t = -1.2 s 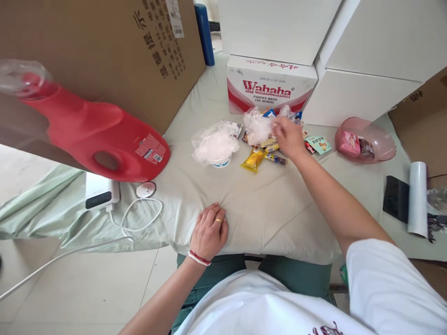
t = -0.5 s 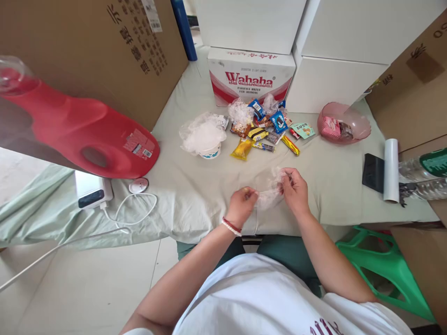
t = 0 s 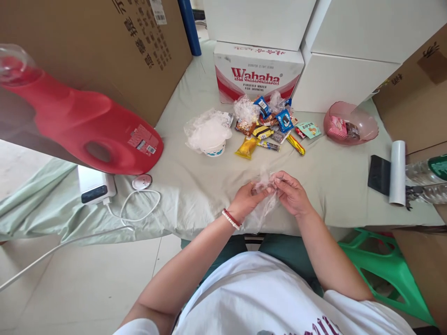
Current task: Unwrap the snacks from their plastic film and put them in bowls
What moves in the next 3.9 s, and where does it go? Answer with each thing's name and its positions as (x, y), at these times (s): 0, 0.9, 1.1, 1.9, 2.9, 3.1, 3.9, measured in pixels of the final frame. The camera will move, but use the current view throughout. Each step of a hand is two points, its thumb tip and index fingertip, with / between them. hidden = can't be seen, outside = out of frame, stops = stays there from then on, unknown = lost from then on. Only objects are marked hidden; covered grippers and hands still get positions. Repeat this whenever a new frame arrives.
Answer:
clear plastic film sheet: (261, 198) (267, 187) (262, 188) (265, 184) (265, 195) stops
left hand: (270, 187)/(265, 187) (244, 174)/(240, 176) (237, 169)/(235, 173) (260, 188)/(265, 187) (239, 217)/(233, 219) (238, 202)/(231, 213) (246, 206)/(240, 183)
right hand: (276, 179)/(273, 181) (287, 183)/(288, 184) (290, 185)/(290, 185) (283, 183)/(283, 185) (294, 183)/(294, 180) (291, 184)/(291, 181) (286, 164)/(285, 164)

